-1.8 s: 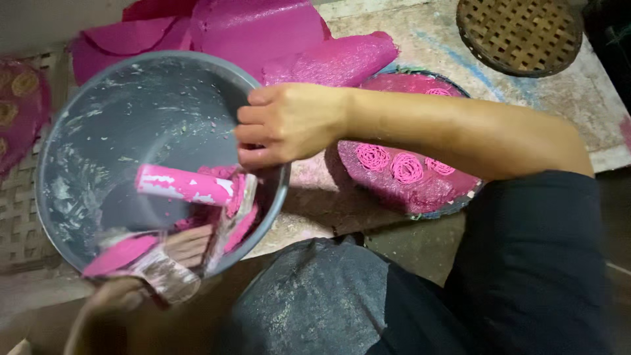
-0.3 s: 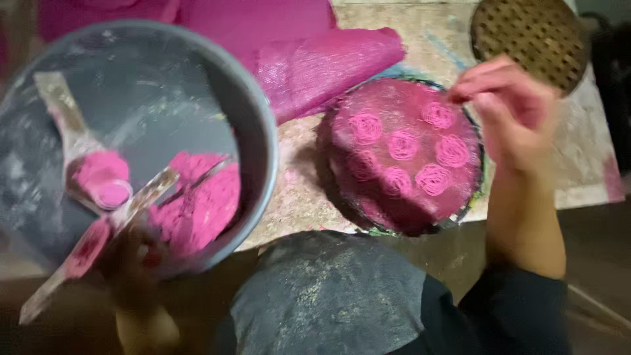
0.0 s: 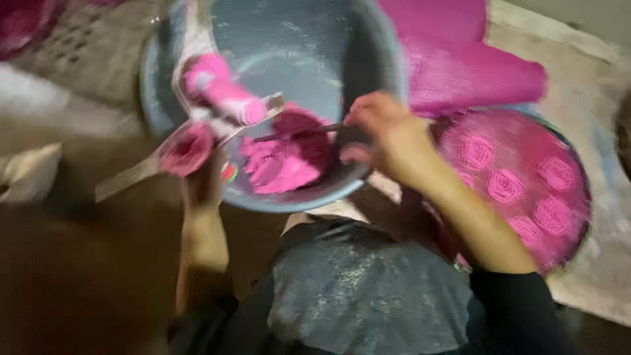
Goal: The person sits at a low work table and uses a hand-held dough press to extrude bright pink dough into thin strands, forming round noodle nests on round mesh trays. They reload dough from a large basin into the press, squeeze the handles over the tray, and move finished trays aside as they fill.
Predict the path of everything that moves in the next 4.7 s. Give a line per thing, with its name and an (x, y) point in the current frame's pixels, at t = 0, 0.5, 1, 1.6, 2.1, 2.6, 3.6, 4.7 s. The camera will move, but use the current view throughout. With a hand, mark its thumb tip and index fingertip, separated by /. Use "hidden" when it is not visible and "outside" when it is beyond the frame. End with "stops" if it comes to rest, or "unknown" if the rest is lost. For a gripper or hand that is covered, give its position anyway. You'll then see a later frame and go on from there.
metal hand dough press: (202, 123) (209, 108) (216, 121) (212, 122) (211, 123) (213, 128) (209, 121) (199, 112)
thin wooden spatula: (301, 132) (293, 102) (287, 75) (243, 62) (243, 62) (243, 62) (243, 62) (274, 73)
lump of pink dough: (286, 158) (286, 158) (286, 158) (274, 174) (290, 168) (280, 183) (275, 162) (267, 157)
left hand: (215, 140)/(217, 140) (219, 118)/(204, 104) (226, 132)/(204, 107) (224, 137)/(200, 105) (224, 139)/(200, 107) (223, 138)/(203, 112) (218, 134)/(206, 121) (213, 125)/(198, 111)
right hand: (367, 163)/(365, 125) (323, 119)/(316, 110) (334, 98)/(332, 88) (274, 156)/(279, 158) (294, 142)/(289, 142) (257, 166)/(263, 162) (287, 154)/(288, 153) (306, 95)/(301, 85)

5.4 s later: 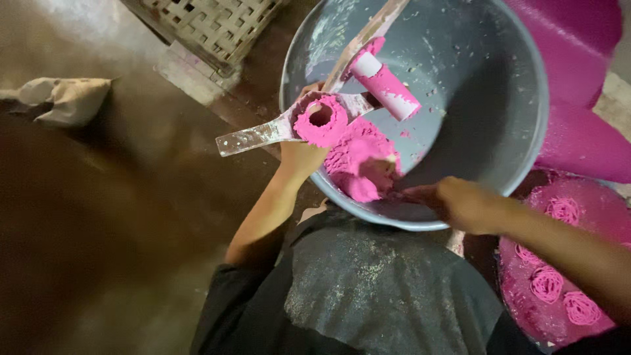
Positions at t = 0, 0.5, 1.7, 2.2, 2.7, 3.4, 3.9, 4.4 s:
metal hand dough press: (335, 99) (373, 123) (340, 61) (346, 84) (346, 107) (372, 112) (351, 78) (330, 54)
thin wooden spatula: (396, 194) hidden (394, 125) (408, 136) (417, 149) (397, 122) (388, 109) (361, 178)
left hand: (342, 116)/(334, 96) (375, 150)/(379, 114) (347, 98)/(331, 47) (342, 101)/(328, 48) (355, 146)/(357, 111) (368, 136)/(377, 85) (356, 118)/(344, 75) (331, 114)/(331, 92)
right hand: (434, 209)/(399, 189) (433, 162)/(417, 145) (416, 154)/(406, 124) (440, 146)/(419, 128) (493, 167)/(480, 154) (439, 166)/(438, 145) (412, 158)/(410, 124) (395, 160)/(398, 110)

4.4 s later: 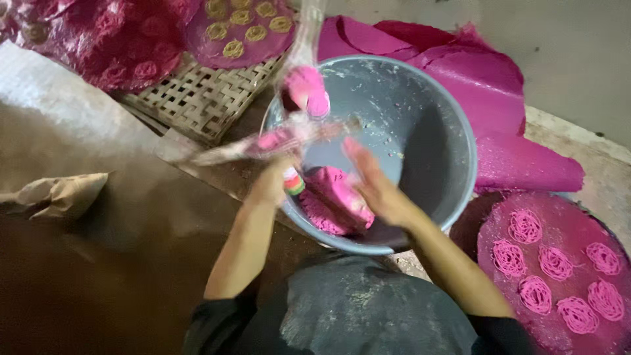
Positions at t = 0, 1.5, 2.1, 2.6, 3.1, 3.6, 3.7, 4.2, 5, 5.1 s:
metal hand dough press: (294, 118) outside outside outside (572, 255) (574, 251) (580, 257) (579, 249) outside outside
round pink mesh sheet with noodle nests: (555, 266) (536, 278) (537, 279) (545, 272) (545, 272) (545, 272) (545, 272) (545, 272) (554, 277) (555, 277)
dark woven round tray with green string: (557, 266) (557, 266) (540, 275) (549, 267) (549, 267) (549, 267) (549, 267) (549, 267) (555, 273) (553, 272)
left hand: (301, 162)/(299, 146) (534, 202)/(536, 196) (457, 276)/(447, 242) (561, 232)/(597, 221) (499, 176)/(518, 184) (497, 173)/(518, 182) (497, 178)/(520, 188) (498, 195)/(515, 215) (465, 258)/(462, 247) (465, 256)/(464, 243)
right hand: (355, 189)/(351, 151) outside outside/(600, 339) outside/(560, 345) (583, 295)/(550, 318) (582, 289)/(558, 313) (588, 294)/(563, 320) (593, 284)/(557, 289) outside outside

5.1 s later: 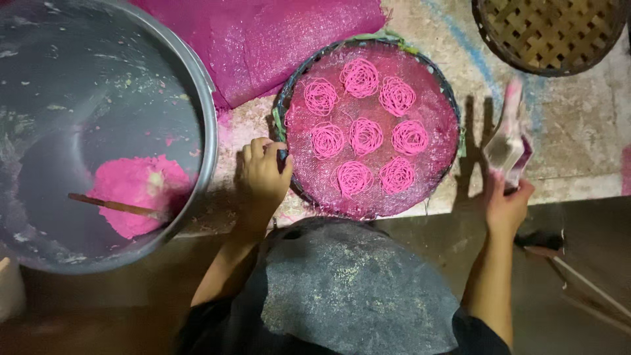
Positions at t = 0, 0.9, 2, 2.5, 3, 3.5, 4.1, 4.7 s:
round pink mesh sheet with noodle nests: (370, 130) (363, 124) (367, 125) (363, 135) (357, 129) (346, 128) (503, 50) (569, 16)
dark woven round tray with green string: (367, 125) (363, 122) (363, 122) (362, 132) (357, 128) (344, 127) (450, 74) (388, 93)
left hand: (290, 157)/(282, 145) (297, 90)/(302, 82) (324, 116)/(326, 110) (282, 168)/(270, 148) (286, 165)/(277, 146) (270, 164)/(267, 149) (385, 25)/(396, 22) (314, 60)/(324, 55)
right hand: (496, 169)/(518, 174) (531, 173)/(545, 172) (534, 184)/(548, 180) (458, 115)/(458, 102) (440, 103)/(437, 95) (428, 100)/(429, 99) outside outside

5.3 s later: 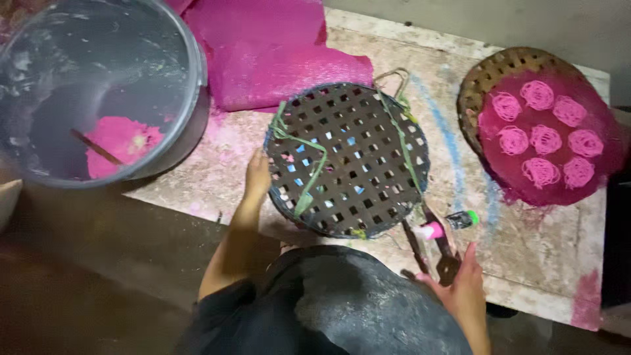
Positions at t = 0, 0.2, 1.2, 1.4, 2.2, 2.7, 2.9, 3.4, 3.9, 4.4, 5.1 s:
metal hand dough press: (436, 233) (431, 236) (500, 270) (509, 245) (524, 245) (510, 222) (466, 200) (319, 195) (305, 178) (305, 175) (329, 155)
dark woven round tray with green string: (347, 160) (344, 164) (342, 165) (342, 168) (342, 168) (347, 166) (348, 164) (335, 157) stops
round magenta mesh sheet: (288, 79) (288, 79) (288, 79) (295, 74) (377, 101) (355, 167) (353, 162) (331, 152) stops
left hand: (266, 149)/(271, 139) (272, 153)/(260, 131) (305, 138)/(315, 145) (272, 83)/(244, 60) (315, 14)/outside (299, 155)/(291, 114) (297, 145)/(284, 106) (255, 125)/(287, 122) (251, 125)/(265, 134) (249, 122)/(265, 131) (302, 163)/(311, 156)
right hand: (424, 276)/(476, 245) (411, 280)/(464, 251) (468, 288)/(499, 291) (474, 269)/(505, 269) (479, 268)/(517, 267) (469, 257)/(495, 250) (455, 250)/(456, 230) (383, 207)/(373, 242) (349, 195)/(364, 227) (351, 189)/(365, 218) (366, 176)/(367, 177)

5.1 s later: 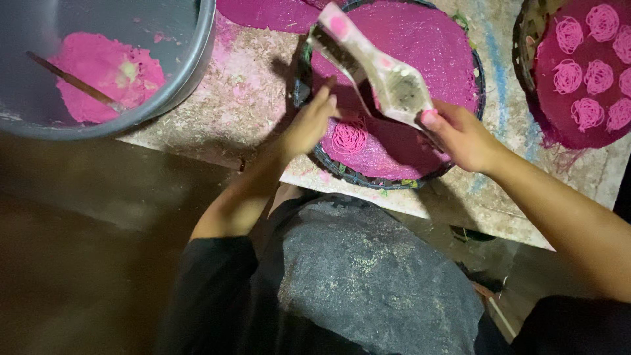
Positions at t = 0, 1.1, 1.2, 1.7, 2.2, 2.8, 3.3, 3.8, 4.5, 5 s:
metal hand dough press: (392, 89) (364, 48) (358, 50) (370, 37) (407, 28) outside outside outside (460, 21) (530, 87)
left hand: (335, 96)/(340, 87) outside outside outside (327, 92)/(337, 65) outside outside outside (347, 82)/(361, 73) (314, 103)/(309, 93)
right hand: (427, 115)/(415, 114) (400, 63)/(409, 92) (393, 69)/(400, 98) (406, 53)/(410, 79) (443, 49)/(428, 73) (397, 17)/(403, 40) (395, 3)/(403, 38) outside/(413, 18) (476, 65)/(445, 67) (531, 144)/(487, 127)

